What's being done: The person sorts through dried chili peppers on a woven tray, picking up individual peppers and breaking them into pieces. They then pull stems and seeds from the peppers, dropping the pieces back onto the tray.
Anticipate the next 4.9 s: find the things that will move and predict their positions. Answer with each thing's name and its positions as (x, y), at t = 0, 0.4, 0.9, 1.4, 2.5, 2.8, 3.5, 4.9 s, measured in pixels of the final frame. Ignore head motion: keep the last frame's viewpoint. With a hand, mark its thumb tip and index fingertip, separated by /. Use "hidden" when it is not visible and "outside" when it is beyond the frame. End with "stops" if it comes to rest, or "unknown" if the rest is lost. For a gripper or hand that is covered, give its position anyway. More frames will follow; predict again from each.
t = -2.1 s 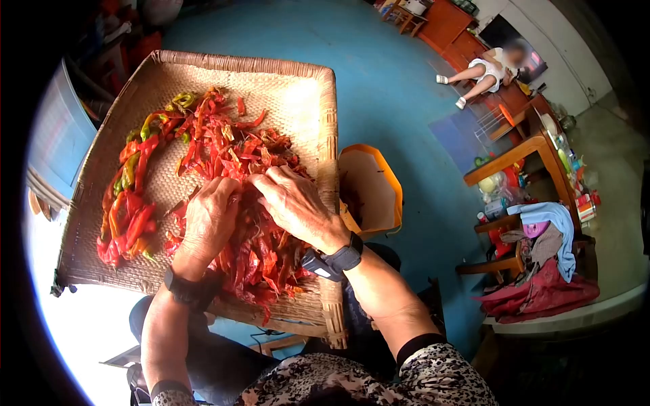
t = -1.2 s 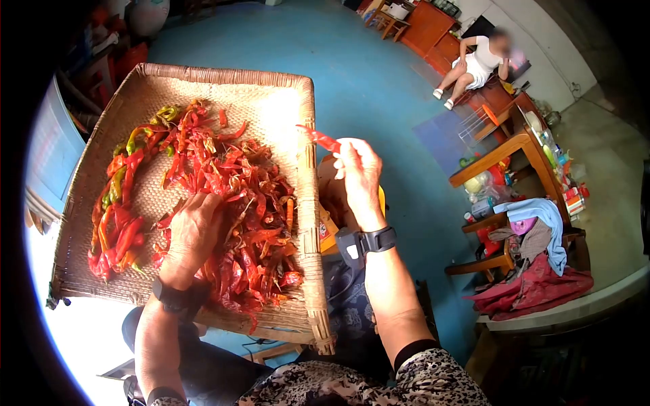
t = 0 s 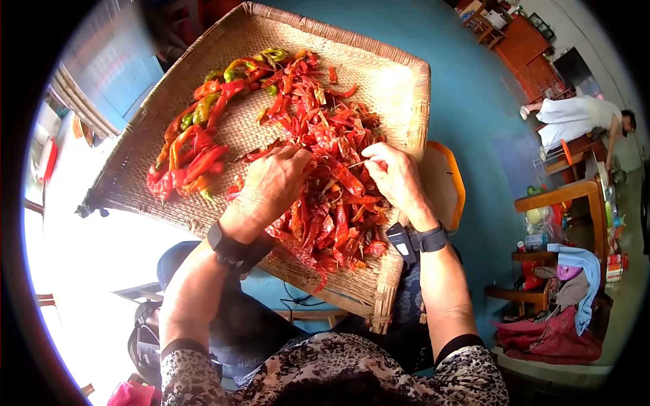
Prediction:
small dried red chili pepper: hidden (347, 150) (376, 155) (395, 154) (461, 157) hidden hidden hidden
broad glossy red chili pepper: hidden hidden hidden (345, 179) (356, 167) (364, 172) (447, 133) hidden
left hand: (302, 168)/(306, 153) (315, 164)/(330, 148) (320, 185)/(341, 156) (321, 171)/(326, 160) (331, 180)/(331, 153) (339, 182)/(338, 156) (320, 178)/(330, 155) (324, 178)/(335, 159)
right hand: (370, 159)/(366, 146) (353, 159)/(348, 137) (364, 155)/(367, 136) (398, 136)/(391, 134) (467, 152)/(468, 150) (390, 160)/(391, 138) (448, 141)/(449, 137) (413, 142)/(404, 134)

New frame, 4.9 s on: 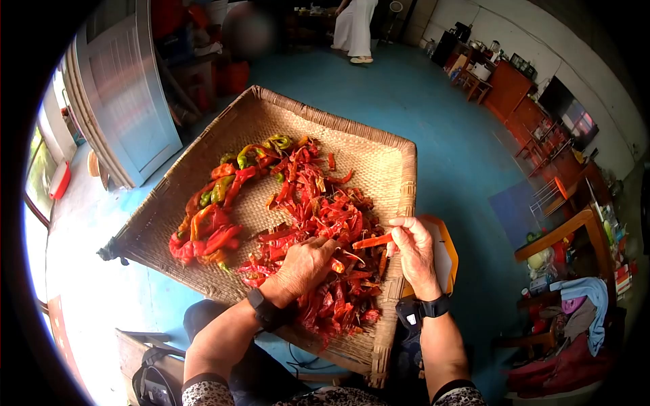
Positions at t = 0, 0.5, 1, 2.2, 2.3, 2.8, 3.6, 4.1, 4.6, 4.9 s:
slender orange-red chili pepper: (373, 242) (406, 221) (458, 221) hidden hidden hidden hidden hidden hidden hidden
thin dried red chili pepper: hidden hidden hidden (383, 223) (423, 213) hidden hidden hidden hidden hidden
wide dried red chili pepper: hidden hidden hidden hidden hidden hidden (361, 228) (352, 229) (423, 222) hidden
left hand: (325, 258)/(334, 243) (330, 258)/(334, 243) (327, 255)/(327, 243) (324, 254)/(336, 236) (318, 251)/(330, 228) (329, 247)/(343, 209) (349, 259)/(348, 237) (336, 243)/(338, 243) (317, 225)/(316, 226) (341, 244)/(339, 245)
right hand: (395, 227)/(389, 220) (425, 218)/(422, 211) (456, 218)/(459, 211) (398, 221)/(398, 211) (431, 210)/(432, 203) (358, 245)/(357, 229) (363, 234)/(364, 230) (348, 249)/(352, 229) (429, 219)/(439, 206) (346, 244)/(341, 239)

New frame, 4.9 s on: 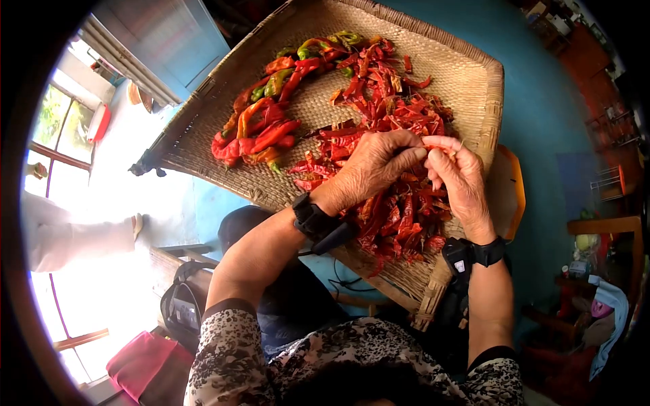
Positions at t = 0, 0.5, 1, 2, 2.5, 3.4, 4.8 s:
long dried red chili pepper: hidden hidden hidden hidden (471, 122) (461, 121) (485, 126)
left hand: (424, 149)/(420, 151) (383, 218)/(372, 163) (380, 166)/(369, 147) (397, 147)/(389, 130) (399, 159)/(388, 139) (385, 149)/(382, 124) (394, 145)/(391, 123)
right hand: (430, 150)/(422, 144) (522, 151)/(527, 139) (411, 170)/(407, 151) (447, 140)/(451, 124) (465, 134)/(466, 121) (459, 130)/(468, 105) (485, 141)/(482, 125)

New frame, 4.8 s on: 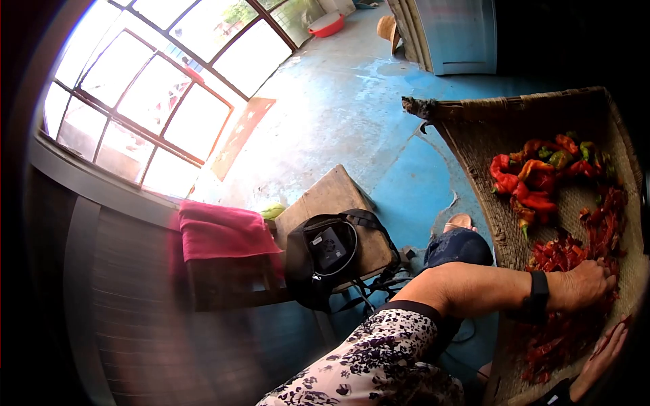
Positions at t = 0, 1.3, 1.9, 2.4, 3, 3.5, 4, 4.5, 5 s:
curved dried red chili pepper: hidden hidden (602, 310) (617, 325) hidden hidden hidden hidden hidden
left hand: (592, 294)/(602, 278) (577, 303)/(587, 288) (596, 285)/(600, 274) (592, 259)/(593, 251) (604, 269)/(603, 260) (615, 268)/(610, 266) (603, 293)/(602, 281) (591, 294)/(592, 284) (607, 278)/(605, 273)

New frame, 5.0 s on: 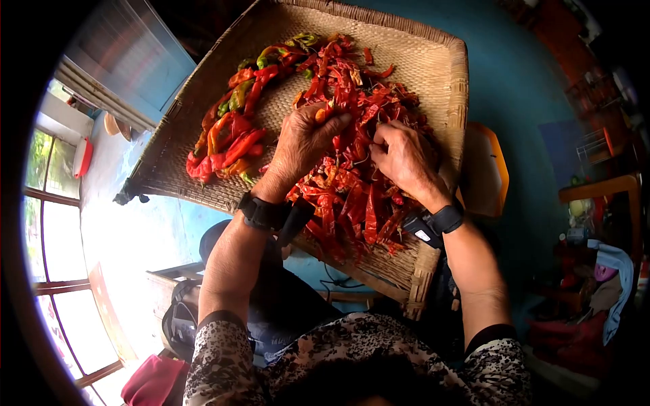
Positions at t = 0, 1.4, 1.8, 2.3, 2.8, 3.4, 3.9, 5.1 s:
orange-brown dried chili pepper: hidden hidden hidden hidden hidden (394, 122) (444, 118) (498, 135)
left hand: (342, 115)/(343, 112) (340, 117)/(331, 121) (347, 120)/(340, 112) (366, 128)/(358, 125) (358, 263)/(396, 217) (361, 155)/(367, 141) (366, 188)/(399, 165) (372, 357)/(397, 351)
right hand: (373, 144)/(382, 139) (485, 135)/(493, 135) (398, 125)/(396, 118) (434, 108)/(429, 111) (439, 170)/(439, 132) (401, 117)/(392, 105) (464, 114)/(458, 103) (510, 134)/(505, 129)

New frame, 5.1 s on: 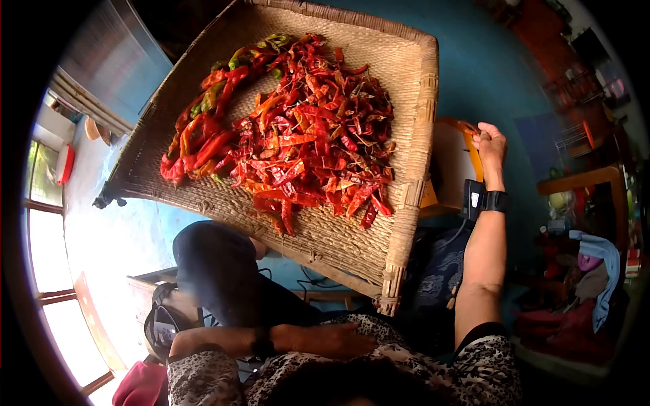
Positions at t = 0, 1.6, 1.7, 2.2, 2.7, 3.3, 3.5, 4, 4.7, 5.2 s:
dried red chili pepper: hidden (313, 163) (324, 157) (460, 122) hidden hidden hidden hidden hidden hidden
short dark red chili pepper: hidden hidden hidden hidden (348, 191) (449, 106) hidden hidden hidden hidden
flat orange chili pepper: hidden hidden hidden hidden hidden hidden hidden (352, 165) (449, 94) (471, 101)
left hand: (349, 355)/(374, 348) (339, 346)/(363, 344) (328, 351)/(353, 342) (327, 361)/(343, 361) (318, 361)/(339, 362) (326, 358)/(342, 358) (324, 327)/(339, 320) (336, 85)/(329, 61) (331, 67)/(319, 63) (357, 133)/(359, 126)
right hand: (483, 127)/(478, 122) (323, 161)/(322, 154) (330, 153)/(329, 148) (458, 124)/(459, 122) (350, 192)/(352, 180) (438, 117)/(441, 119) (402, 145)/(399, 131) (367, 158)/(369, 156) (441, 101)/(440, 106) (472, 113)/(474, 118)

